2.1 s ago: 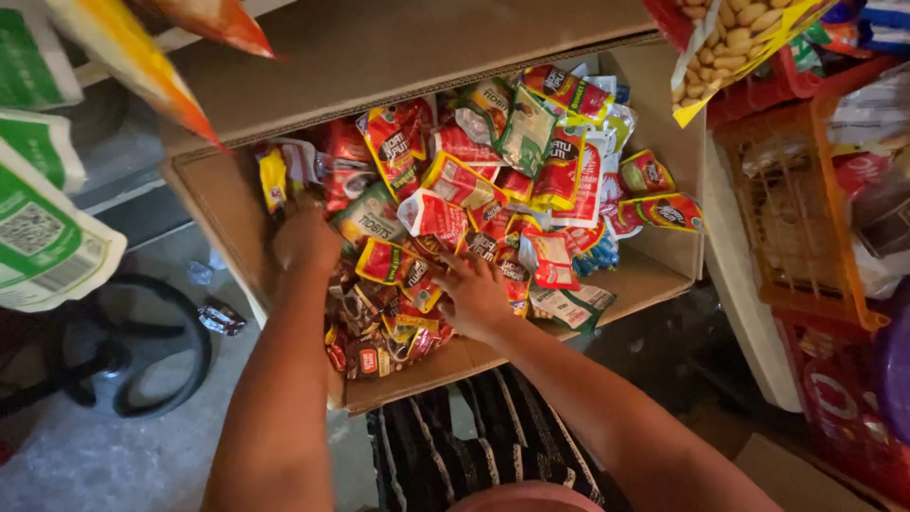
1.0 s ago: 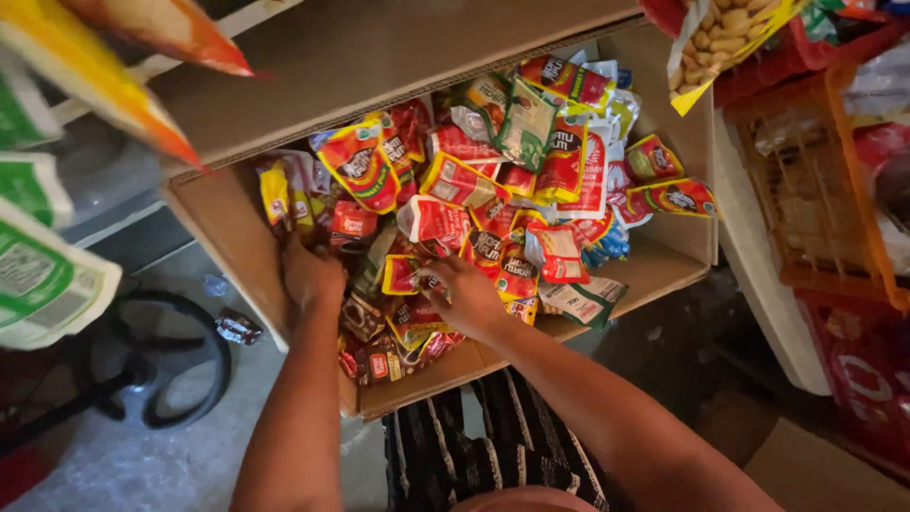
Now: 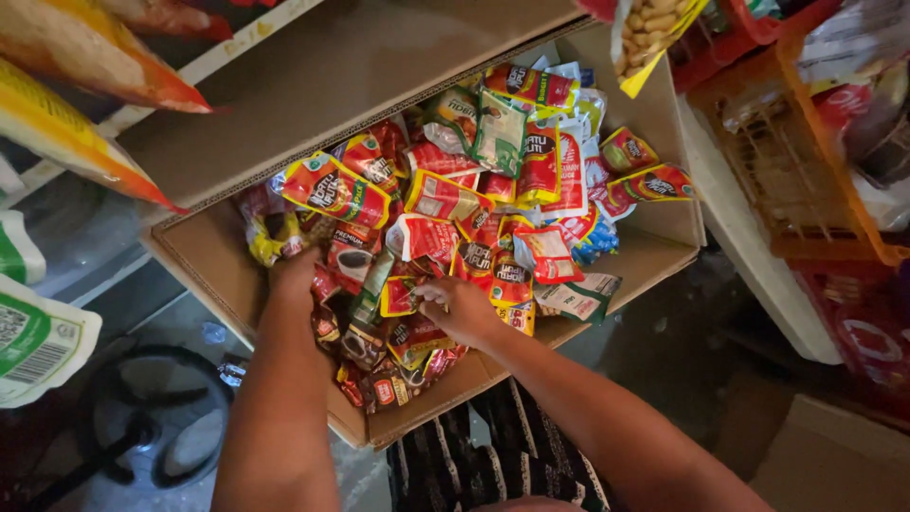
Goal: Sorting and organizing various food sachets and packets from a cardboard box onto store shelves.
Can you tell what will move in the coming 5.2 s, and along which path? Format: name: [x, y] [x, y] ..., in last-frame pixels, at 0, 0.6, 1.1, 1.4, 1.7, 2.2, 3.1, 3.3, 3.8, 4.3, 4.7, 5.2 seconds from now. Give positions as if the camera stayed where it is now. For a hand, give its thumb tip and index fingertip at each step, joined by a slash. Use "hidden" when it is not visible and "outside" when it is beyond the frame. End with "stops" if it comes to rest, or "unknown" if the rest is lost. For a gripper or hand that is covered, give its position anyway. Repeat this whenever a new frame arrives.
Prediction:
green Del Monte tomato sauce pouch: [499, 135] [499, 135] [499, 135] [497, 143] [497, 141] [461, 224] outside hidden hidden hidden hidden hidden
green pineapple tidbits pouch: [451, 118] [451, 118] [451, 118] [448, 130] [446, 129] [385, 252] [333, 278] stops
yellow and red Mang Tomas sauce pouch: hidden [332, 247] [326, 193] [309, 185] stops
red and yellow Datu Puti pouch: [333, 191] [317, 177] hidden hidden hidden hidden hidden hidden hidden hidden hidden hidden
dark red cracker nuts packet: hidden [397, 295] [395, 240] hidden hidden hidden hidden hidden hidden hidden hidden hidden
left hand: [316, 247]/[308, 245] [346, 293]/[329, 258] [399, 227]/[376, 202] [458, 177]/[459, 124] [467, 183]/[461, 145] [400, 303]/[397, 261] unknown
right hand: [424, 308]/[417, 291] [466, 250]/[462, 234] [495, 212]/[494, 185] [487, 201]/[486, 138] [487, 211]/[487, 137] [487, 237]/[491, 222] [99, 465]/[61, 442] unknown

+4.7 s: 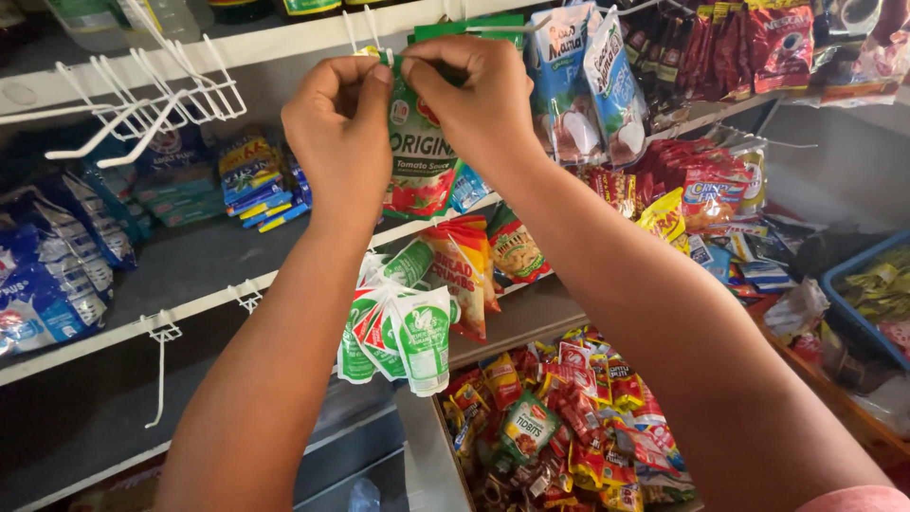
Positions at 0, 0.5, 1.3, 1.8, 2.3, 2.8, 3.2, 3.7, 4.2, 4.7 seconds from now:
green Del Monte tomato sauce pouch: [421, 145] [388, 116] hidden hidden hidden hidden hidden [390, 107] [390, 107] hidden
green pineapple tidbits pouch: [526, 428] [526, 428] [526, 428] [526, 428] [531, 430] [537, 436] [545, 416] [538, 359] [464, 246] [389, 123]
left hand: [381, 66]/[381, 72] [372, 137]/[360, 107] [436, 237]/[436, 205] [555, 384]/[558, 367] [527, 444]/[500, 420] [542, 451]/[517, 442] [557, 427]/[544, 427] [507, 352]/[486, 339] [437, 188]/[430, 190] [341, 17]/[318, 46]
right hand: [410, 64]/[412, 55] [415, 157]/[385, 107] [454, 255]/[440, 222] [568, 394]/[557, 381] [585, 444]/[573, 436] [571, 459]/[565, 448] [570, 404]/[563, 409] [544, 343]/[540, 346] [466, 216]/[457, 216] [379, 37]/[378, 39]

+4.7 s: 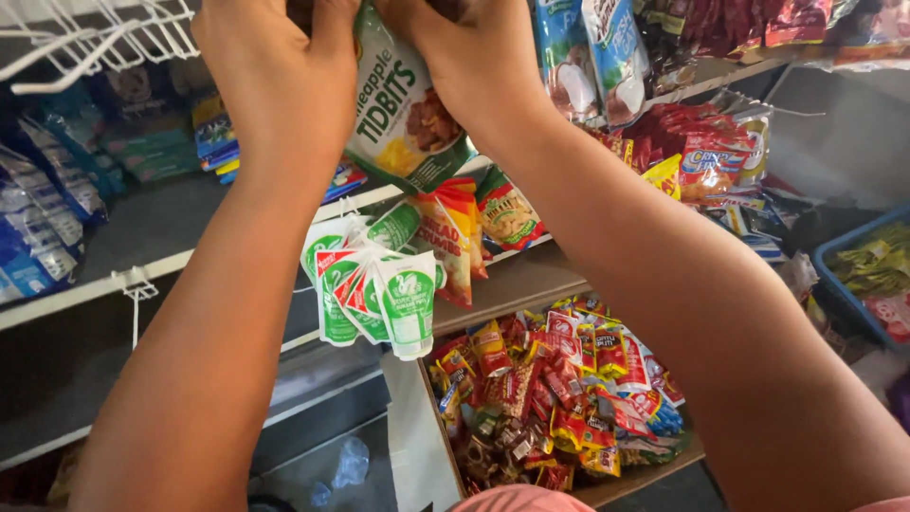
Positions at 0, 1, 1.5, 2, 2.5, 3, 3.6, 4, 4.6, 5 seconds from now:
green pineapple tidbits pouch: [398, 102] [384, 100] [383, 85] [366, 91] hidden hidden hidden hidden hidden [348, 39]
green pineapple tidbits pouch: [481, 422] [481, 422] [481, 422] [481, 422] [481, 422] [481, 422] [478, 419] [479, 428] [504, 353] [477, 286]
left hand: outside/[318, 9] [329, 10]/[311, 3] [339, 35]/[329, 25] [329, 81]/[318, 72] [451, 215]/[450, 202] [487, 430]/[480, 417] [495, 428]/[470, 416] [475, 441]/[460, 435] [496, 371]/[498, 361] [473, 298]/[433, 271]
right hand: outside [364, 17]/[370, 22] [371, 11]/[381, 15] [381, 40]/[392, 42] [467, 205]/[467, 184] [534, 414]/[524, 407] [533, 465]/[514, 439] [526, 449]/[517, 420] [529, 347]/[530, 362] [503, 258]/[491, 252]

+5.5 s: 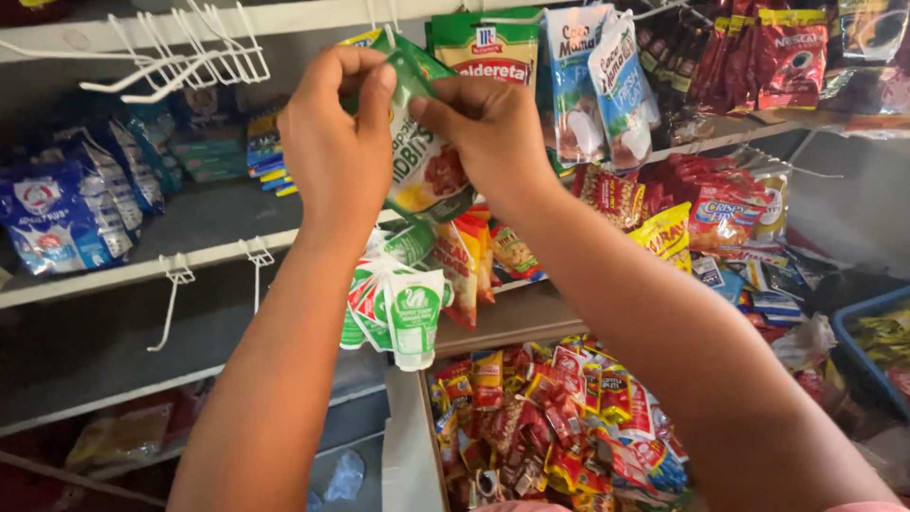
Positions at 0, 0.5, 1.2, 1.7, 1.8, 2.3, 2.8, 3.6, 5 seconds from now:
green pineapple tidbits pouch: [419, 142] [402, 134] [401, 137] [402, 135] [398, 132] [395, 134] hidden hidden hidden
left hand: [387, 67]/[376, 61] [364, 32]/[353, 36] [364, 36]/[359, 42] [375, 66]/[361, 68] [371, 68]/[354, 66] [363, 84]/[352, 72] [409, 220]/[402, 196] outside/[476, 472] [495, 503]/[502, 473]
right hand: [417, 105]/[415, 102] [400, 54]/[398, 62] [403, 51]/[393, 61] [408, 85]/[418, 65] [407, 100]/[412, 69] [409, 140]/[392, 84] [475, 241]/[472, 203] outside/[546, 492] outside/[574, 492]

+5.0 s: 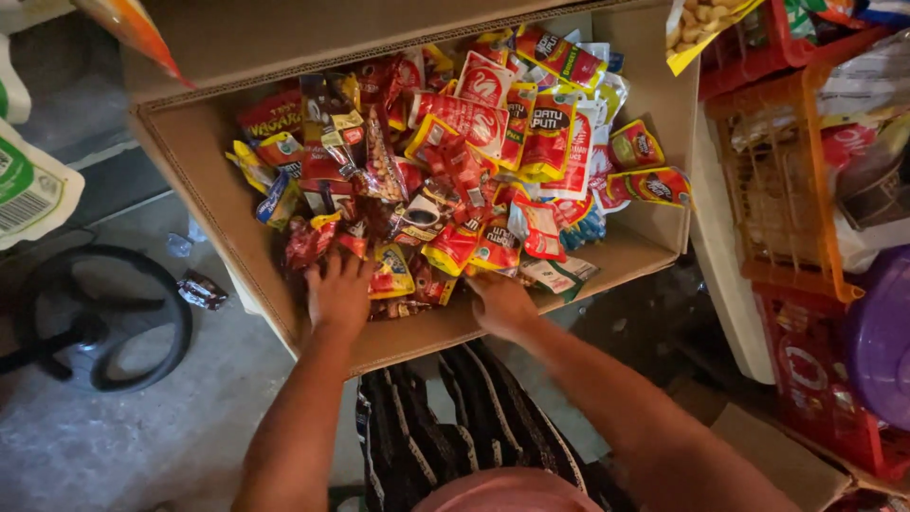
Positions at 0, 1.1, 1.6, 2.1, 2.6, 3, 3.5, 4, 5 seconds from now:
yellow UFC banana ketchup pouch: [390, 272] [379, 298] [201, 376] hidden hidden hidden hidden hidden hidden
left hand: [361, 294]/[372, 255] [393, 331]/[361, 296] outside unknown
right hand: [477, 303]/[466, 274] [416, 273]/[419, 264] [209, 356]/[174, 325] unknown

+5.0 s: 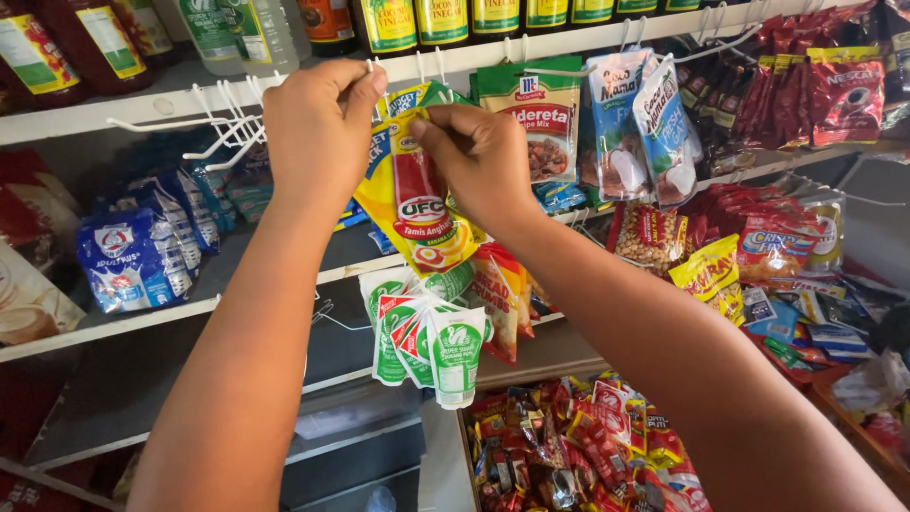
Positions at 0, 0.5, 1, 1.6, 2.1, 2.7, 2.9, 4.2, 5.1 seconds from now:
yellow UFC banana ketchup pouch: [415, 185] [405, 187] [396, 182] [396, 179] [401, 183] [383, 173] [386, 175] hidden hidden
left hand: [380, 76]/[369, 80] [383, 75]/[376, 85] [361, 58]/[353, 79] [359, 59]/[349, 81] [357, 65]/[351, 76] [369, 109]/[355, 103] [372, 119]/[369, 109] outside/[655, 502] [656, 481]/[656, 458]
right hand: [417, 124]/[419, 122] [394, 95]/[393, 71] [377, 76]/[372, 64] [377, 72]/[371, 66] [379, 85]/[375, 75] [387, 184]/[383, 131] [386, 183]/[383, 129] outside [654, 484]/[658, 453]

